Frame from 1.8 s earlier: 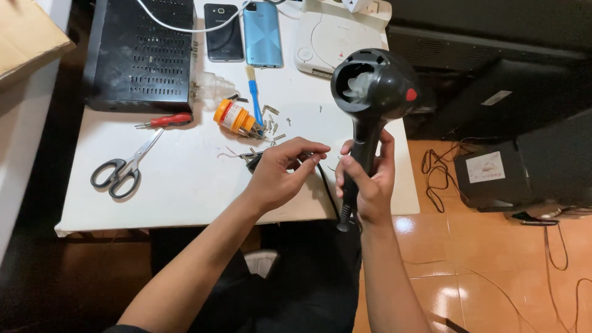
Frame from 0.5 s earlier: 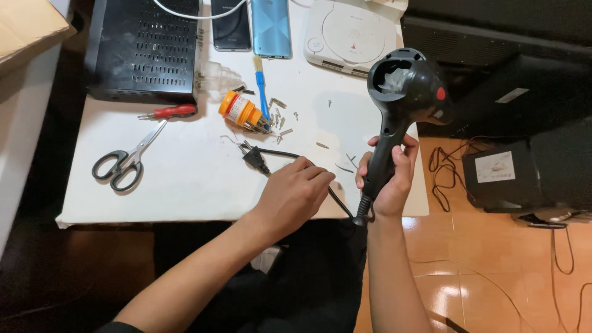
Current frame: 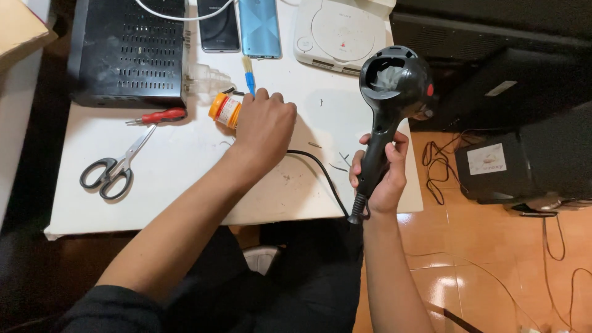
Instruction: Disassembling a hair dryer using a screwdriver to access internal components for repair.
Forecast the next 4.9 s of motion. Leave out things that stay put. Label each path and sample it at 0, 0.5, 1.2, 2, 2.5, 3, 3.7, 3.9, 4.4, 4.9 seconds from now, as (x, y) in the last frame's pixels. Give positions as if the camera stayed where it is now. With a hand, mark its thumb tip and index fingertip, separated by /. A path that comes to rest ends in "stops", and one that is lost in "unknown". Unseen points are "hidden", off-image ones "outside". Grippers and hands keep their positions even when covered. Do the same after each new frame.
left hand: (285, 124)/(283, 118) (293, 124)/(300, 116) (360, 190)/(360, 177) (363, 186)/(355, 175) stops

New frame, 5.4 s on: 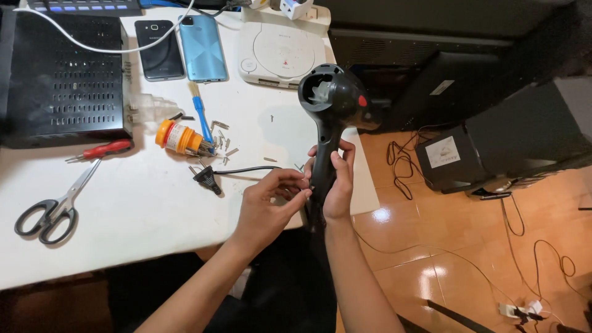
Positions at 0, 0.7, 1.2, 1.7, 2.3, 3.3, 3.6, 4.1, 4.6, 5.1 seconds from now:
red-handled screwdriver: (105, 150) (105, 150) (105, 150) (105, 150) hidden (107, 144) (198, 154) (286, 177) (279, 182) (284, 177)
left hand: (311, 192)/(304, 177) (307, 191)/(302, 182) (301, 201)/(303, 190) (238, 148)/(245, 142) (119, 162)/(123, 139) (114, 155)/(114, 136) (191, 157)/(167, 141) (293, 183)/(278, 153) (287, 184)/(276, 168) (290, 182)/(283, 161)

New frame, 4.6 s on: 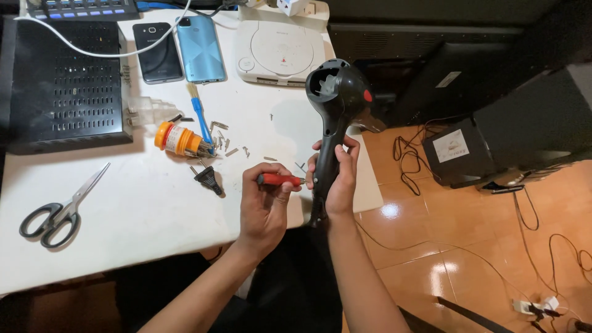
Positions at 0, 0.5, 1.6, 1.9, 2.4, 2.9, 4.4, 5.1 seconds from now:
red-handled screwdriver: (280, 180) (285, 176) (285, 174) (287, 176) (289, 181) (285, 180) (281, 193) (286, 197)
left hand: (288, 183)/(276, 167) (291, 181)/(283, 160) (285, 177)/(268, 154) (289, 178)/(275, 158) (283, 173)/(275, 158) (286, 174)/(277, 147) (298, 184)/(283, 179) (293, 199)/(293, 189)

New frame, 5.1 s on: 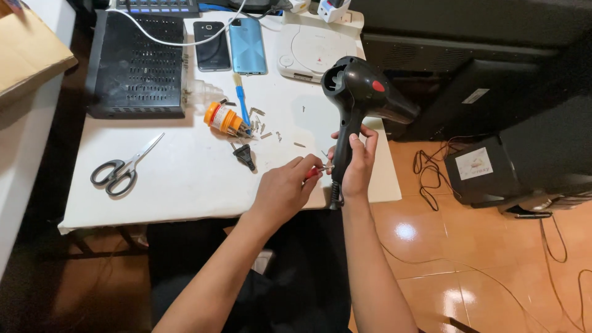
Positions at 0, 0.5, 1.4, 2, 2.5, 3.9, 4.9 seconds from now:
red-handled screwdriver: (313, 172) (312, 171) (323, 165) (319, 167) (289, 124) (320, 167) (320, 170)
left hand: (318, 177)/(319, 168) (326, 173)/(324, 159) (334, 160)/(323, 166) (333, 169)/(326, 161) (291, 129)/(286, 129) (333, 166)/(333, 158) (336, 171)/(335, 163)

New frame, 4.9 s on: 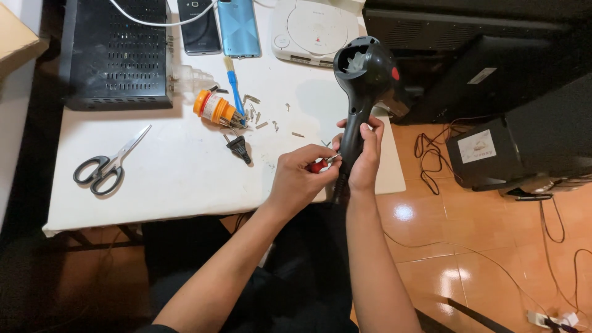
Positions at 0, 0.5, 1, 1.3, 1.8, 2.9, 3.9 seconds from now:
red-handled screwdriver: (320, 165) (322, 164) (310, 153) (306, 153) (307, 158) (312, 157) (317, 149)
left hand: (338, 165)/(336, 157) (340, 164)/(340, 151) (320, 157)/(311, 138) (311, 152)/(312, 142) (307, 156)/(299, 148) (318, 161)/(314, 136) (329, 154)/(327, 149)

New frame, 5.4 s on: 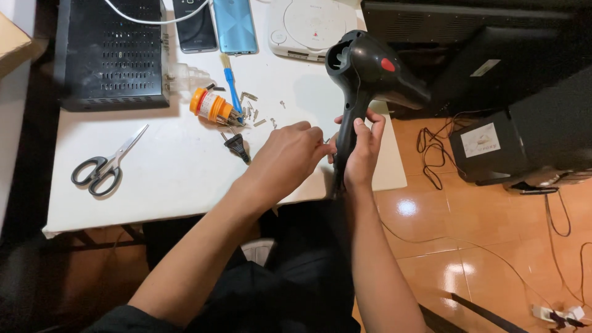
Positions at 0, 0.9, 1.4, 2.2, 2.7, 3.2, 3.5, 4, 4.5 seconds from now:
left hand: (332, 145)/(316, 150) (328, 146)/(305, 157) (329, 158)/(325, 150) (330, 150)/(314, 156) (324, 148)/(309, 153) (329, 163)/(323, 151) (331, 151)/(313, 162) (334, 155)/(324, 154) (329, 154)/(320, 154)

